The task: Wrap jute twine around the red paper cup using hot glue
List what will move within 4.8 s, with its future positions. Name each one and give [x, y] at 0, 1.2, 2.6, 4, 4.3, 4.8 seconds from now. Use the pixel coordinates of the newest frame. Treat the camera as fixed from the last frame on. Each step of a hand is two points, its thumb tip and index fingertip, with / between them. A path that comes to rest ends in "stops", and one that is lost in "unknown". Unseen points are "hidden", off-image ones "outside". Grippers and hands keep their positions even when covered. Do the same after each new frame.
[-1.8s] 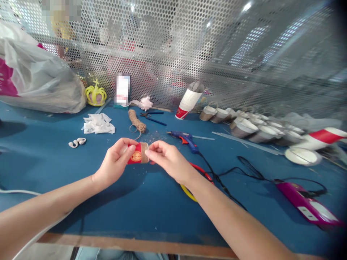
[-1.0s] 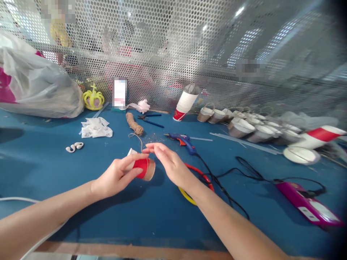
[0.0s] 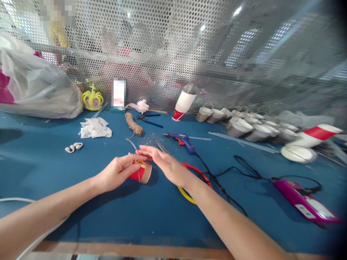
red paper cup with twine wrapping: [140, 171] [135, 161] stops
blue hot glue gun: [182, 140] [186, 134] [169, 170] [169, 164] [170, 164] [169, 170]
jute twine strand: [133, 145] [126, 140] [126, 141] [122, 143] stops
left hand: [139, 165]/[146, 160] [134, 152]/[134, 153] [133, 153]/[131, 155] [134, 160]/[133, 159] [135, 160]/[134, 158] [135, 156]/[133, 157]
right hand: [152, 150]/[139, 147] [180, 144]/[182, 144] [168, 175]/[168, 178] [169, 172]/[171, 176] [168, 171]/[171, 175] [169, 177]/[170, 183]

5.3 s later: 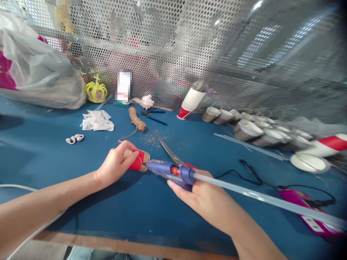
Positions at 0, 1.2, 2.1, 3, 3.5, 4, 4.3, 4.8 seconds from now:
red paper cup with twine wrapping: [138, 160] [141, 164] [140, 164] [139, 162] [141, 162] [143, 166] [142, 166] [138, 163]
blue hot glue gun: [173, 172] [174, 157] [178, 161] [179, 168] [191, 131] [189, 138] stops
jute twine strand: [123, 139] [126, 140] [126, 139] [126, 140] [126, 137] [129, 137] [131, 135] [151, 141]
left hand: [137, 153]/[134, 154] [136, 161]/[136, 160] [136, 159]/[136, 158] [137, 156]/[135, 155] [136, 161]/[137, 160] [139, 166]/[140, 168] [138, 166]/[139, 163] [137, 155]/[136, 147]
right hand: [171, 180]/[172, 184] [170, 168]/[180, 178] [172, 170]/[181, 181] [173, 177]/[175, 181] [190, 131]/[191, 141] [151, 140]/[153, 150] [130, 143]/[129, 145] [149, 132]/[148, 133]

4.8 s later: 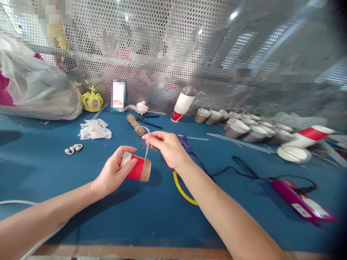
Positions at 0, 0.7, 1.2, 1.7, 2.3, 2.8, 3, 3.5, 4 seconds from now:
red paper cup with twine wrapping: [137, 168] [137, 169] [136, 168] [127, 159] [137, 160] [140, 169] [141, 169] [138, 169] [134, 166]
jute twine strand: [147, 146] [145, 149] [139, 145] [137, 140] [137, 140] [138, 146] [133, 147] [129, 146] [128, 143]
left hand: [135, 159]/[134, 152] [133, 164]/[134, 158] [130, 164]/[131, 157] [126, 145]/[124, 146] [135, 161]/[135, 149] [138, 166]/[144, 156] [139, 167]/[146, 161] [137, 163]/[142, 162] [135, 157]/[137, 157]
right hand: [144, 137]/[143, 138] [141, 144]/[140, 147] [137, 151]/[136, 154] [138, 158]/[143, 158] [147, 165]/[155, 167] [154, 149]/[146, 148] [148, 141]/[133, 153] [165, 130]/[159, 135] [179, 141]/[180, 138]

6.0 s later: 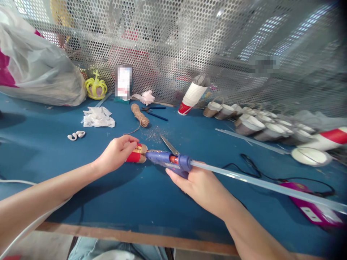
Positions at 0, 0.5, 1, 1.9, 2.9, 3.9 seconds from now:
blue hot glue gun: [170, 161] [172, 157] [171, 153] [173, 156] [171, 162] [185, 137]
left hand: [137, 143]/[138, 144] [137, 144]/[139, 145] [136, 149]/[140, 146] [136, 149]/[140, 146] [136, 145]/[137, 144] [137, 152]/[141, 143]
right hand: [168, 168]/[169, 172] [169, 166]/[170, 167] [168, 161]/[174, 169] [170, 165]/[175, 172] [170, 169]/[172, 176] [178, 144]/[181, 146]

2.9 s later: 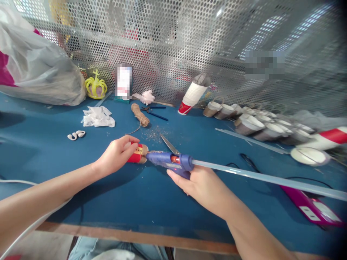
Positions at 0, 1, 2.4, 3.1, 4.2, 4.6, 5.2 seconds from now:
blue hot glue gun: [171, 162] [185, 137] [183, 134] stops
jute twine strand: [132, 132] [134, 132] [138, 135] [150, 143] [150, 142] [150, 142] [147, 135]
left hand: [136, 145]/[138, 144] [137, 152]/[142, 142] [138, 154]/[140, 134] [138, 144]/[137, 132] [140, 150]/[141, 134] [140, 152]/[141, 133] [138, 157]/[141, 136]
right hand: [170, 169]/[173, 176] [178, 144]/[181, 145] unknown

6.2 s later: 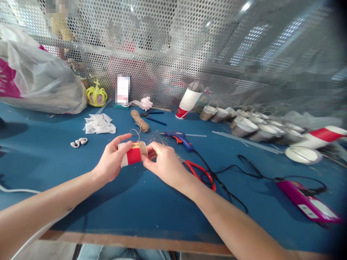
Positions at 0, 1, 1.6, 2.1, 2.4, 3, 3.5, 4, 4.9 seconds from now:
red paper cup with twine wrapping: [134, 153] [142, 156] [140, 161] [142, 161] [141, 162] [140, 151] stops
blue hot glue gun: [179, 139] [179, 139] [179, 139] [179, 139] [179, 139] [180, 134] [174, 146] [169, 157] [170, 157]
left hand: [134, 140]/[132, 135] [138, 150]/[143, 140] [137, 150]/[139, 151] [140, 152]/[142, 153] [140, 153]/[140, 156] [137, 145]/[138, 145] [135, 144]/[135, 145] [136, 142]/[135, 144] [136, 146]/[136, 147]
right hand: [143, 157]/[144, 157] [153, 169]/[154, 171] [149, 170]/[151, 172] [154, 164]/[156, 169] [153, 164]/[155, 171] [179, 136]/[180, 135] [170, 155]/[166, 155] [166, 165]/[171, 170] [168, 162]/[171, 168]

